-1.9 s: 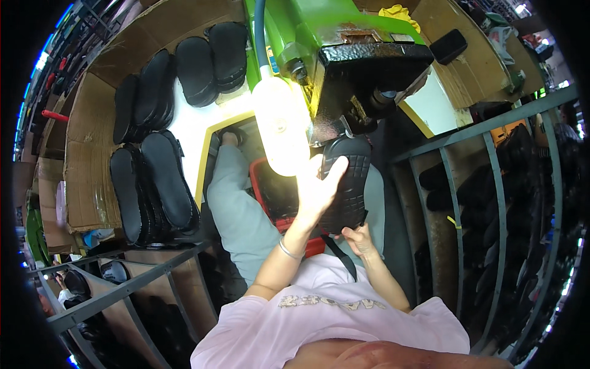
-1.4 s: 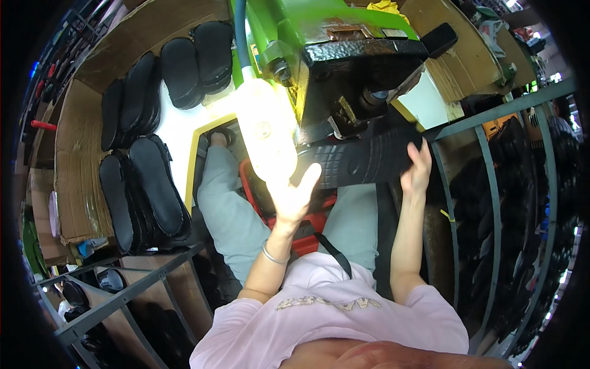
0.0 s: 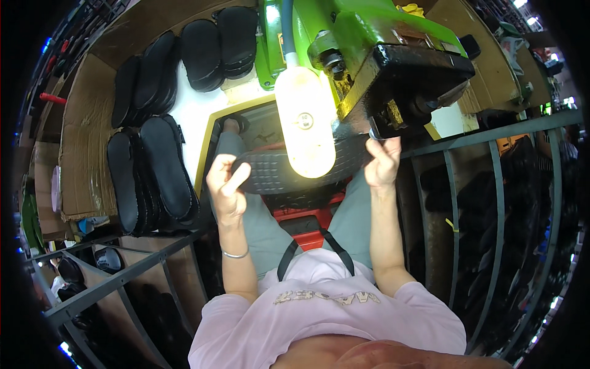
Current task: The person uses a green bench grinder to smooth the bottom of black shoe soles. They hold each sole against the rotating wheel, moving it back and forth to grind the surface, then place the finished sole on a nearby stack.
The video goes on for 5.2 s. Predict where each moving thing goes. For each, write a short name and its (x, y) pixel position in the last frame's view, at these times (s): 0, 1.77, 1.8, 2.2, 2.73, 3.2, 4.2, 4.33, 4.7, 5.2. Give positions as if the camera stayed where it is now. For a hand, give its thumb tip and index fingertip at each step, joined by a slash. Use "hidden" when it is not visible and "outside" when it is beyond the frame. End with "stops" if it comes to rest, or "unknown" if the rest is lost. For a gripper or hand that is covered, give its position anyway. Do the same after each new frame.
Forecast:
black shoe sole: (300, 171) (300, 185) (303, 185) (434, 167) (332, 175) (315, 178) (465, 122) (446, 69) (345, 192) (329, 190)
left hand: (247, 167)/(237, 162) (266, 207)/(263, 203) (275, 210)/(272, 206) (222, 195)/(211, 182) (330, 160)/(322, 155) (297, 172)/(292, 167) (192, 198)/(176, 191) (194, 196)/(184, 190) (331, 198)/(325, 172) (320, 164)/(314, 179)
right hand: (369, 141)/(385, 121) (320, 161)/(333, 147) (315, 161)/(330, 148) (442, 188)/(459, 170) (350, 163)/(365, 146) (323, 171)/(332, 150) (477, 143)/(496, 138) (464, 113)/(480, 106) (362, 182)/(368, 161) (349, 168)/(352, 150)

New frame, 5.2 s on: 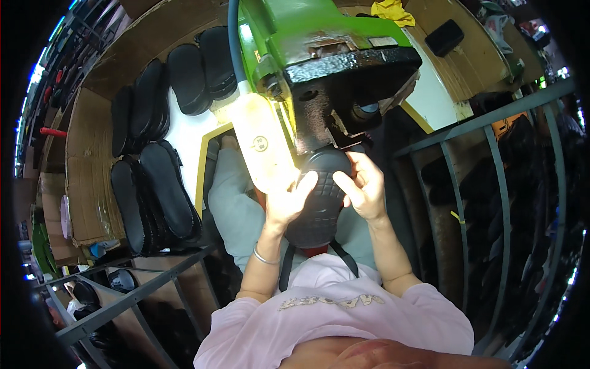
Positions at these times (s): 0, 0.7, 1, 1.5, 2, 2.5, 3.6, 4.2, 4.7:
black shoe sole: (319, 198) (429, 37) (358, 29) hidden hidden hidden hidden hidden hidden
black shoe sole: (168, 189) (168, 189) (166, 182) (287, 241) (335, 190) (346, 191) (362, 167) (357, 170) (300, 179)
left hand: (308, 174)/(304, 189) (202, 222)/(176, 207) (193, 220)/(180, 215) (293, 245)/(272, 240) (329, 168)/(324, 163) (340, 190)/(320, 172) (332, 173)/(323, 166) (323, 180)/(309, 173) (252, 194)/(241, 184)
right hand: (336, 175)/(338, 156) (395, 82)/(401, 66) (359, 88)/(357, 71) (313, 233)/(319, 179) (333, 238)/(329, 219) (343, 240)/(339, 226) (387, 187)/(392, 171) (400, 181)/(404, 165) (353, 153)/(359, 135)

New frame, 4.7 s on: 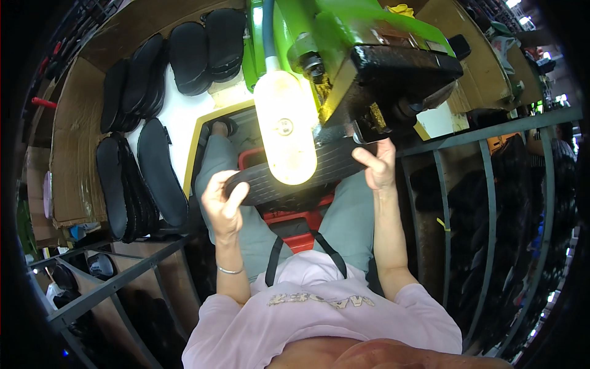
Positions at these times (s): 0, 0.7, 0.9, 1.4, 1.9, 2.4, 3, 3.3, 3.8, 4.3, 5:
black shoe sole: (300, 173) (329, 178) (343, 180) (312, 164) (297, 182) (443, 159) (362, 23) stops
black shoe sole: (161, 172) (161, 172) (161, 172) (161, 172) (161, 172) (161, 172) (261, 216) (330, 189) (360, 159) (285, 175) (338, 185)
left hand: (246, 184)/(236, 172) (316, 166)/(313, 159) (320, 178)/(312, 166) (265, 168)/(252, 151) (264, 214)/(262, 210) (225, 207)/(209, 184) (266, 229)/(261, 229) (330, 168)/(325, 160) (310, 172)/(301, 166) (222, 182)/(211, 161) (325, 164)/(320, 152)
right hand: (354, 151)/(362, 134) (323, 229)/(322, 214) (375, 210)/(376, 198) (379, 127)/(378, 116) (319, 156)/(331, 143) (437, 176)/(459, 164) (341, 196)/(345, 149) (324, 234)/(324, 218) (411, 154)/(413, 139) (342, 156)/(353, 136) (338, 224)/(334, 210)

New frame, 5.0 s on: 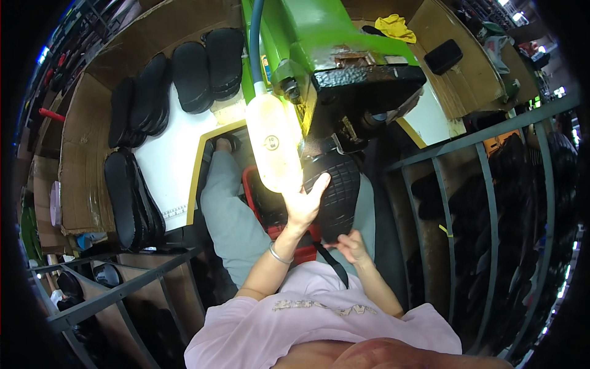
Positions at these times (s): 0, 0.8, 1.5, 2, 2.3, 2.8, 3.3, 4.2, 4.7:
black shoe sole: (336, 196) (286, 193) (326, 189) (313, 190) (494, 169) (404, 81) hidden hidden (413, 93)
black shoe sole: (123, 197) (123, 197) (123, 197) (123, 197) (123, 197) (123, 197) (121, 196) (316, 226) (331, 200)
left hand: (322, 176)/(317, 165) (232, 213)/(223, 209) (313, 180)/(304, 182) (277, 191)/(277, 181) (289, 163)/(290, 165) (273, 214)/(272, 210) (148, 223)/(132, 216) (306, 235)/(311, 232) (327, 177)/(324, 170)
right hand: (339, 234)/(334, 222) (317, 173)/(321, 159) (329, 174)/(340, 160) (312, 186)/(322, 171) (470, 197)/(487, 185) (405, 123)/(401, 110) (367, 152)/(373, 143) (317, 233)/(315, 214) (320, 249)/(318, 223)

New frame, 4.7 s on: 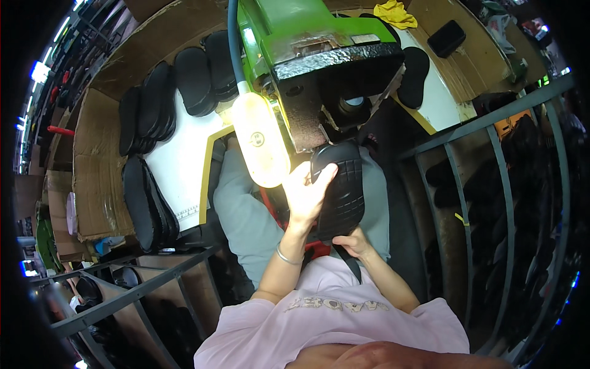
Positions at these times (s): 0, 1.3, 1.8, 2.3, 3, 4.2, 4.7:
black shoe sole: (339, 192) (346, 187) (315, 170) (318, 176) (299, 187) (295, 175) (309, 186)
left hand: (332, 169)/(329, 162) (323, 176)/(314, 176) (272, 191)/(259, 175) (308, 195)/(303, 183) (284, 203)/(273, 202) (243, 174)/(236, 159) (294, 223)/(284, 230)
right hand: (333, 242)/(330, 215) (362, 231)/(361, 213) (372, 153)/(377, 135) (336, 158)/(344, 139) (319, 169)/(323, 153) (356, 138)/(359, 124) (310, 168)/(326, 143)

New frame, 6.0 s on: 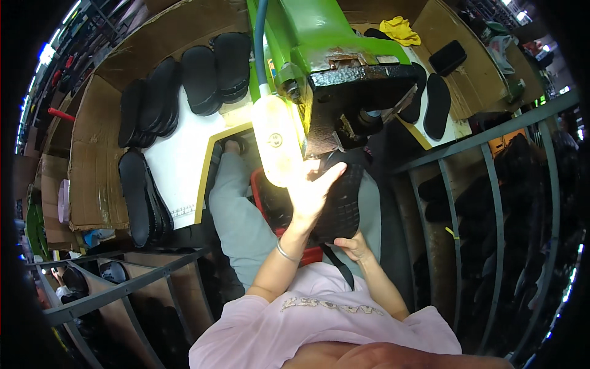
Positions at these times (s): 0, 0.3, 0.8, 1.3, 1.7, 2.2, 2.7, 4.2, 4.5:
black shoe sole: (338, 201) (352, 191) (296, 179) (322, 194) (341, 184) (292, 189) (328, 194) (436, 107) (436, 107)
black shoe sole: (135, 197) (135, 197) (135, 197) (135, 197) (135, 197) (135, 197) (135, 197) (354, 192) (364, 179)
left hand: (334, 172)/(326, 180) (321, 187)/(315, 182) (244, 172)/(239, 162) (328, 178)/(325, 168) (314, 184)/(304, 172) (235, 207)/(232, 197) (309, 224)/(306, 211) (326, 185)/(314, 180) (334, 188)/(309, 176)
right hand: (335, 243)/(334, 223) (389, 212)/(394, 195) (352, 160)/(360, 139) (330, 172)/(341, 155) (378, 201)/(375, 191) (332, 170)/(335, 159) (328, 190)/(341, 175) (379, 218)/(383, 200) (397, 194)/(398, 178)

